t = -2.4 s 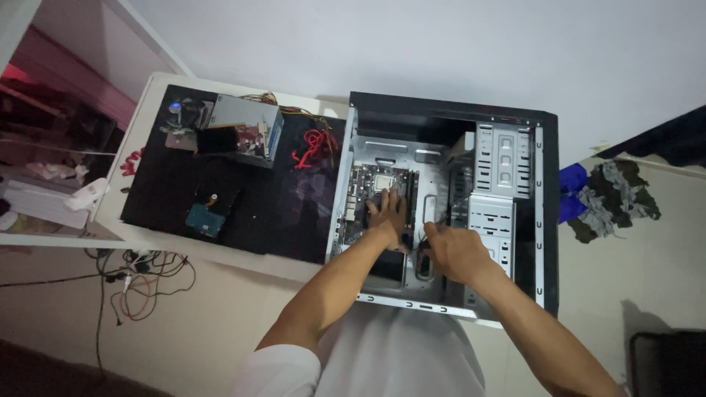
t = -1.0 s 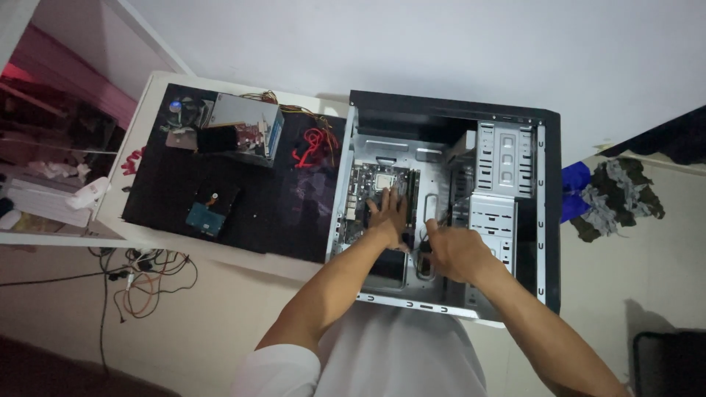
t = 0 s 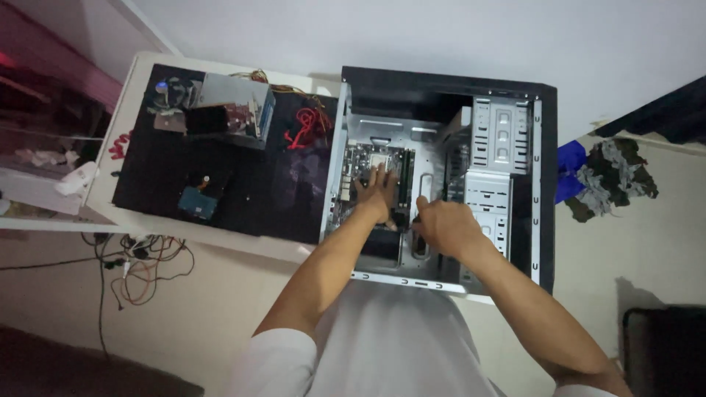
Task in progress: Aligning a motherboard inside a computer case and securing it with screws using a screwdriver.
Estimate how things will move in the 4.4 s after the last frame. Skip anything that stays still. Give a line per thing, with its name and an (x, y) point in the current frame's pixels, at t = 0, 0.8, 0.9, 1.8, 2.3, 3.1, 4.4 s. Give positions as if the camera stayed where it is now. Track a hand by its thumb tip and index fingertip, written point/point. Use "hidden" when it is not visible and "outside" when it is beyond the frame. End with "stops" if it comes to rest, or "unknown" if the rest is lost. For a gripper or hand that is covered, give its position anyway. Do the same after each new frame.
right hand: (420, 227)/(424, 211) (423, 232)/(427, 213) (425, 229)/(430, 214) (422, 223)/(428, 207) (421, 224)/(426, 208) (420, 220)/(427, 208) (433, 216)/(433, 216)

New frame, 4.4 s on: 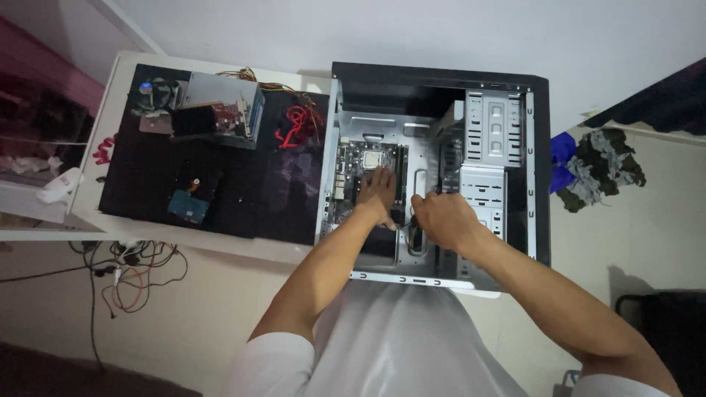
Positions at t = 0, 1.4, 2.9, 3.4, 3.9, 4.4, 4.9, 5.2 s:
left hand: (390, 231)/(394, 176) (399, 229)/(395, 178) (397, 228)/(394, 177) (401, 219)/(395, 174) (398, 188)/(398, 168) (396, 198)/(397, 177) (402, 209)/(394, 176) (405, 214)/(396, 176)
right hand: (429, 213)/(429, 213) (429, 216)/(425, 218) (426, 224)/(430, 231) (423, 227)/(426, 235) stops

